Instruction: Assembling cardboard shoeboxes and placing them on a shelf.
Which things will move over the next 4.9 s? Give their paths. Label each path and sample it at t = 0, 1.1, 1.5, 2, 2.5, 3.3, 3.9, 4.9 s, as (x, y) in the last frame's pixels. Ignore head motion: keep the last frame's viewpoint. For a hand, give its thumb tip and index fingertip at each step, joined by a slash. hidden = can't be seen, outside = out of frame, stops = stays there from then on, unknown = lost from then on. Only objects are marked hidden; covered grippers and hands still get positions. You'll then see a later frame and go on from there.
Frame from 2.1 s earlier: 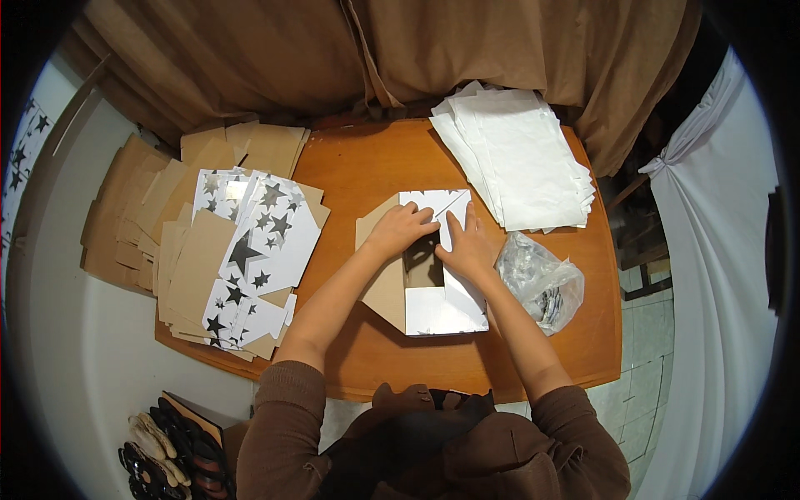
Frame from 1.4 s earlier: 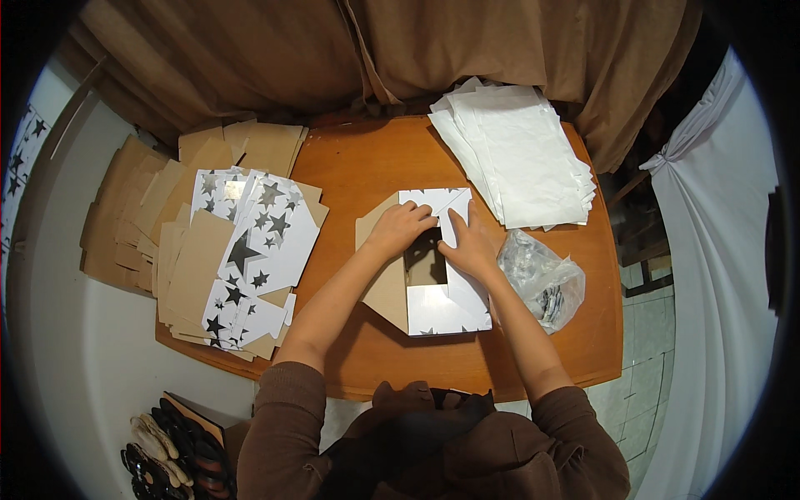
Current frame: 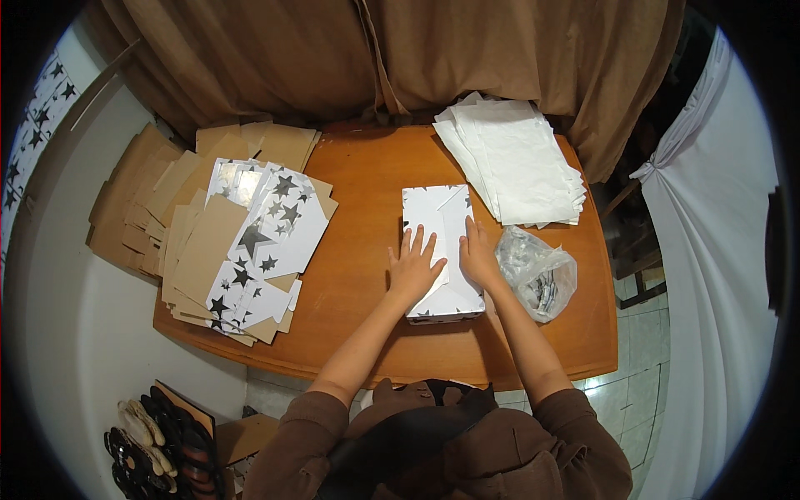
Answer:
star-patterned cardboard shoebox: (441, 254) (442, 257) (434, 233) (433, 227) (419, 269) (385, 288) (406, 278) (396, 281)
left hand: (444, 263)/(431, 236) (428, 246)/(402, 227) (406, 212)/(405, 207) (403, 259)/(371, 216) (410, 315)/(412, 294) (413, 342)/(402, 334) (330, 293)/(332, 285) (332, 285)/(345, 279)
right hand: (464, 238)/(471, 218) (464, 239)/(478, 220) (454, 229)/(462, 208) (486, 213)/(467, 207) (489, 255)/(478, 255) (442, 230)/(453, 204) (365, 322)/(354, 298) (341, 322)/(344, 316)

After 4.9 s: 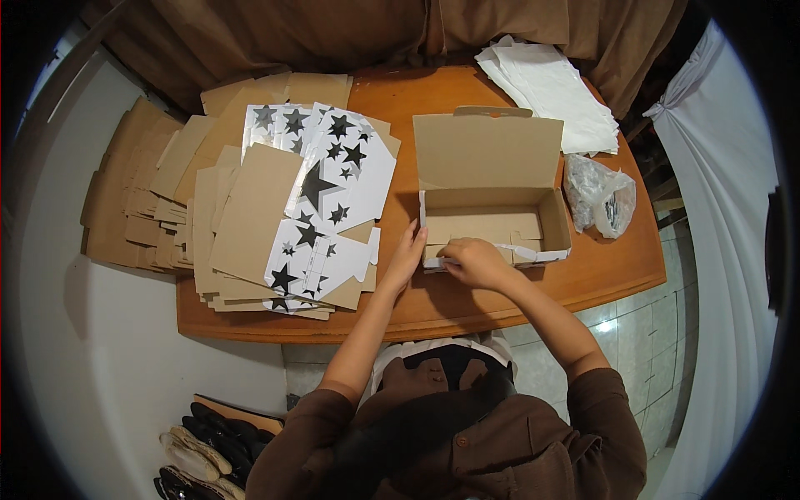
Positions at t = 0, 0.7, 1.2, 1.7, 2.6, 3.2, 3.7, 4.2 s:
star-patterned cardboard shoebox: (491, 210) (490, 212) (481, 209) (487, 210) (476, 204) (473, 205) (480, 201) (480, 201)
left hand: (417, 226)/(420, 221) (423, 232)/(412, 228) (420, 228)/(410, 239) (513, 255)/(511, 232) (549, 272)/(556, 252) (572, 246)/(563, 235) (596, 165)/(591, 164) (580, 160)/(574, 134)
right hand: (446, 263)/(445, 255) (456, 288)/(447, 272) (516, 249)/(511, 248) (558, 247)/(550, 241) (547, 226)/(553, 231) (560, 212)/(558, 213) (589, 158)/(585, 146) (579, 153)/(570, 144)

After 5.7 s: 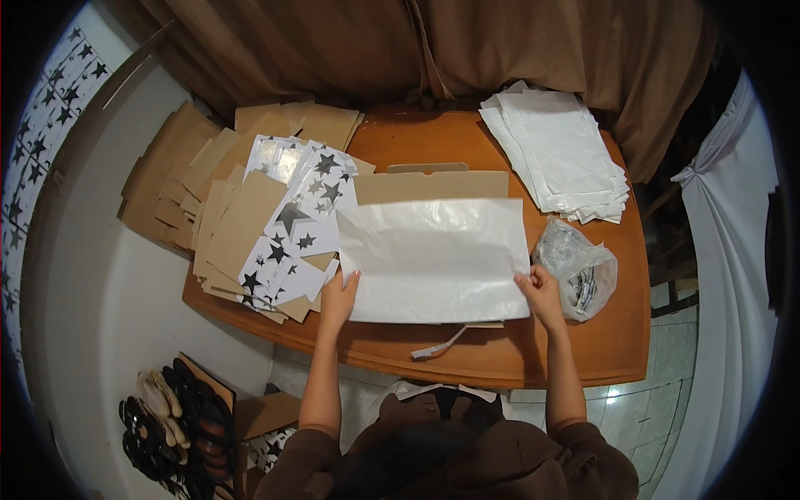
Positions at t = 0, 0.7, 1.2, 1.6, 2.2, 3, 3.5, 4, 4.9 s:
white tissue paper sheet: (434, 260) (425, 272) (433, 285) (434, 290) (440, 287) (441, 288) (432, 286) (425, 290) (425, 290)
left hand: (356, 272)/(353, 271) (368, 275)/(351, 255) (428, 314)/(425, 264) (414, 320)/(413, 266) (381, 305)/(403, 266) (389, 301)/(402, 266) (410, 295)/(402, 283) (535, 310)/(540, 298) (576, 296)/(571, 282)
right hand: (517, 278)/(519, 278) (439, 289)/(439, 250) (434, 311)/(433, 268) (448, 314)/(437, 273) (499, 322)/(478, 270) (482, 309)/(472, 271) (468, 292)/(468, 287) (529, 316)/(531, 310) (583, 283)/(585, 279)

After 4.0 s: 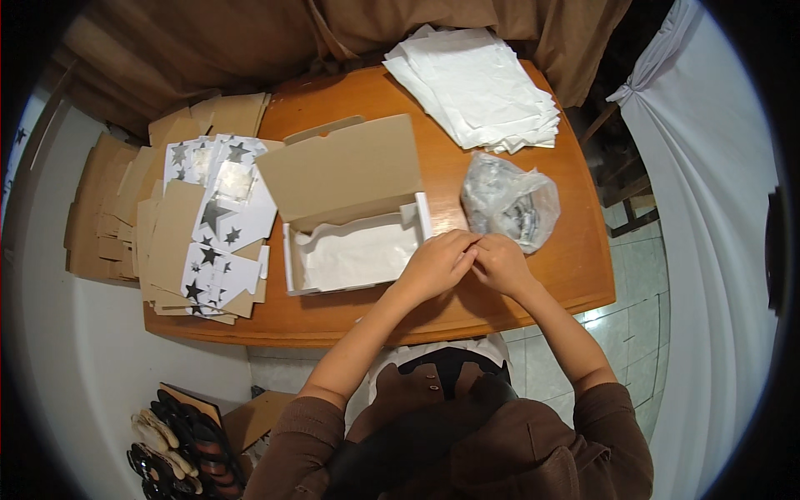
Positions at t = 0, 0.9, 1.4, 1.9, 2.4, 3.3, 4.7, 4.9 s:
small silica gel packet: hidden (522, 214) (440, 228) (340, 245) (334, 259) stops
left hand: (473, 252)/(477, 238) (518, 228)/(510, 215) (437, 235)/(428, 231) (281, 251)/(278, 244) (308, 278)/(305, 271) (317, 303)/(309, 287) (338, 303)/(340, 286) (336, 298)/(338, 283)
right hand: (470, 260)/(471, 253) (525, 214)/(525, 210) (450, 229)/(451, 223) (348, 237)/(350, 234) (322, 233)/(302, 222) (303, 238)/(309, 240) (419, 294)/(413, 286) (402, 291)/(398, 283)

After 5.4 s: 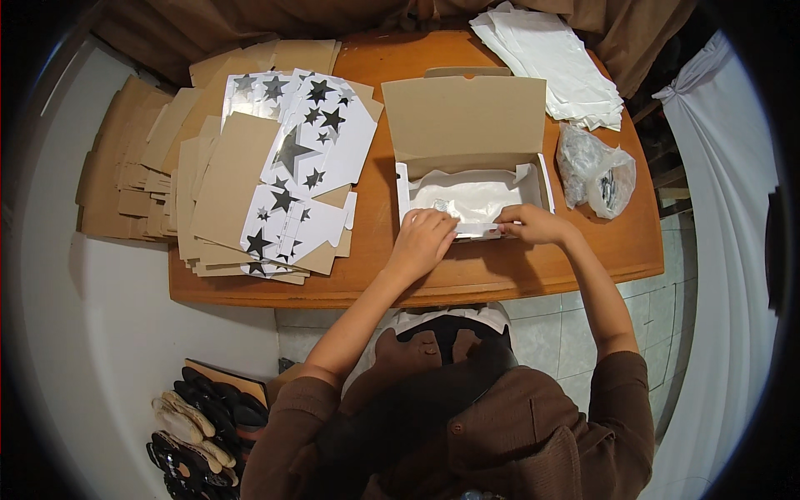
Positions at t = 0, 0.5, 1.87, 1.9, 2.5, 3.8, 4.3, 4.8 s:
star-patterned cardboard shoebox: (470, 172) (470, 172) (474, 176) (476, 172) (470, 173) (474, 171) (475, 178) (480, 196)
left hand: (452, 236)/(456, 222) (439, 244)/(439, 225) (439, 222)/(443, 206) (438, 212)/(442, 195) (540, 242)/(541, 223) (507, 189)/(498, 184) (417, 136)/(401, 102) (422, 215)/(442, 189)
right hand: (502, 227)/(496, 225) (496, 223)/(481, 221) (521, 207)/(517, 202) (532, 186)/(528, 180) (531, 204)/(544, 213) (521, 142)/(529, 117) (498, 105)/(498, 74) (530, 219)/(530, 214)

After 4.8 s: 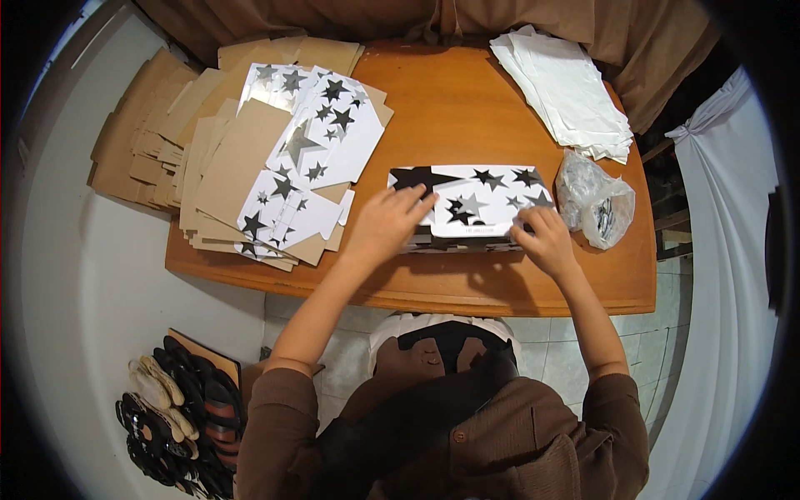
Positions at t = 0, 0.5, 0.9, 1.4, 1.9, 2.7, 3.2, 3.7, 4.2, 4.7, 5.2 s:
left hand: (411, 219)/(433, 196) (419, 227)/(444, 217) (429, 238)/(445, 219) (436, 236)/(446, 215) (428, 226)/(450, 216) (432, 246)/(435, 233) (458, 259)/(454, 248) (458, 256)/(459, 248) (458, 250)/(459, 249) (465, 249)/(461, 228) (482, 250)/(485, 204)
right hand: (517, 237)/(517, 231) (495, 248)/(492, 220) (497, 242)/(490, 223) (498, 242)/(494, 218) (503, 235)/(486, 215) (500, 249)/(499, 237) (482, 261)/(485, 250) (484, 262)/(478, 253) (480, 258)/(476, 247) (484, 249)/(480, 237) (500, 173)/(502, 162)

